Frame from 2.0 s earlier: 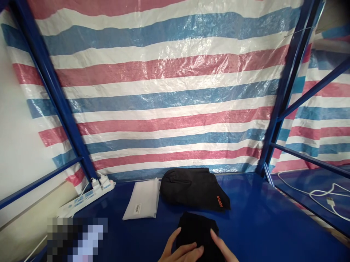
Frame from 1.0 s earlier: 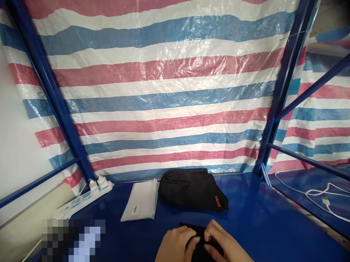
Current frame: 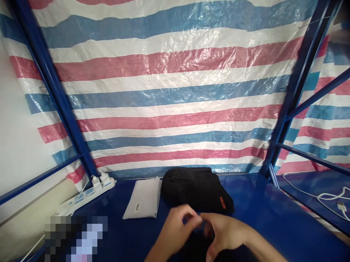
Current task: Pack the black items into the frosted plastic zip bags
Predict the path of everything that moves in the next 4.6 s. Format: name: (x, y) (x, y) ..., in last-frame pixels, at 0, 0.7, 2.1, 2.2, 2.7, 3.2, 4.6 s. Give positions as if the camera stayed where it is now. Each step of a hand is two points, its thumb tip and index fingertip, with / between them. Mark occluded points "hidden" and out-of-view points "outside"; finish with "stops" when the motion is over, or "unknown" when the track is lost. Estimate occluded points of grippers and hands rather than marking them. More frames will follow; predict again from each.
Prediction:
black fabric cap: (198, 237) (195, 182) (187, 193) (188, 194) (188, 198) (191, 190) (189, 194)
frosted zip bag: (143, 199) (141, 197) (170, 177) (170, 177) (176, 176) (179, 188) (176, 187)
left hand: (197, 216)/(197, 222) (151, 188)/(151, 189) (169, 194)/(176, 177) (167, 195)/(176, 176) (179, 201)/(185, 184) (176, 195)/(178, 179) (182, 203)/(185, 187)
right hand: outside/(200, 230) (200, 184)/(200, 179) (198, 195)/(191, 192) (197, 195)/(189, 194) (196, 197)/(189, 196) (197, 192)/(197, 188) (198, 195)/(191, 190)

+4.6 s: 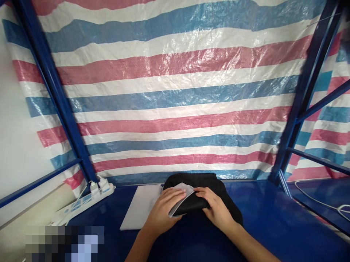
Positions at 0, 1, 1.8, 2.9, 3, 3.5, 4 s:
frosted zip bag: (178, 196) (182, 199) (183, 204) (179, 192) (179, 191) (177, 192) (188, 186)
left hand: (185, 213)/(188, 195) (188, 216)/(188, 195) (192, 216)/(198, 213) (188, 203)/(191, 194) (191, 204)/(195, 199) (190, 204)/(194, 204) (168, 193)/(173, 191)
right hand: (202, 204)/(195, 198) (203, 202)/(195, 196) (197, 206)/(190, 195) (199, 200)/(195, 199) (198, 202)/(194, 200) (197, 203)/(196, 203) (208, 188)/(207, 181)

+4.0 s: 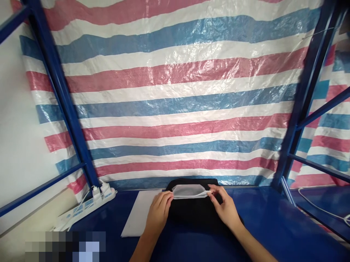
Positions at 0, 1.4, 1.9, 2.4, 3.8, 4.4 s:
frosted zip bag: (190, 192) (123, 197) (108, 199) (107, 202) stops
left hand: (170, 199)/(174, 198) (109, 197)/(106, 198) (93, 195)/(92, 198) unknown
right hand: (209, 194)/(208, 188) (210, 197)/(207, 188) (208, 199)/(204, 191) (200, 212)/(200, 210) (188, 217)/(185, 215) (229, 245)/(218, 227)

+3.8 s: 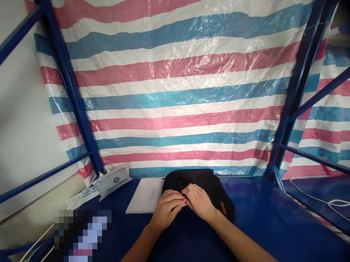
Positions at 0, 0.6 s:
left hand: (184, 204)/(189, 201) (177, 210)/(188, 204)
right hand: (184, 197)/(181, 196) (220, 221)/(211, 206)

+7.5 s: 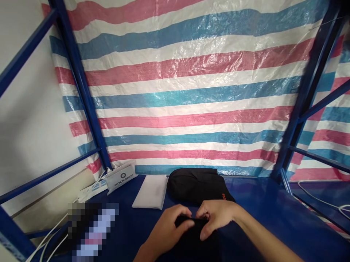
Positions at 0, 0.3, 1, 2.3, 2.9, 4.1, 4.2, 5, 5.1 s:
black fabric cap: (191, 231) (198, 181) (208, 180) (190, 188) (195, 193) (194, 194) (194, 193) hidden hidden
frosted zip bag: (151, 191) (151, 189) (184, 176) (177, 179) (181, 188) (185, 191) stops
left hand: (190, 218)/(191, 216) (161, 190)/(158, 190) (180, 183)/(184, 173) (175, 190)/(181, 178) (192, 205)/(193, 187) (192, 204)/(192, 190) (192, 202)/(193, 189) (191, 195)/(194, 195) (193, 197)/(194, 196)
right hand: (204, 241)/(210, 229) (203, 181)/(201, 182) (206, 184)/(207, 179) (202, 195)/(193, 180) (209, 197)/(198, 189) (203, 193)/(198, 191) (203, 195)/(195, 189) (197, 194)/(190, 193) (197, 191)/(193, 196)

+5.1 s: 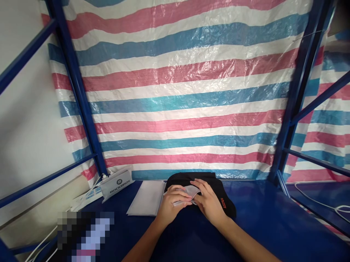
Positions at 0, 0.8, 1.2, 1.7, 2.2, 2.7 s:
frosted zip bag: (184, 195) (178, 190) (182, 189) (184, 184) (120, 185) (119, 186)
left hand: (191, 202)/(193, 201) (190, 201)/(194, 192) (180, 192)/(186, 190) (166, 179)/(167, 180) (104, 184)/(105, 184) (181, 207)/(187, 199)
right hand: (195, 196)/(191, 201) (194, 196)/(193, 193) (198, 190)/(201, 189) (211, 179)/(213, 176) (199, 191)/(200, 188) (192, 208)/(190, 203)

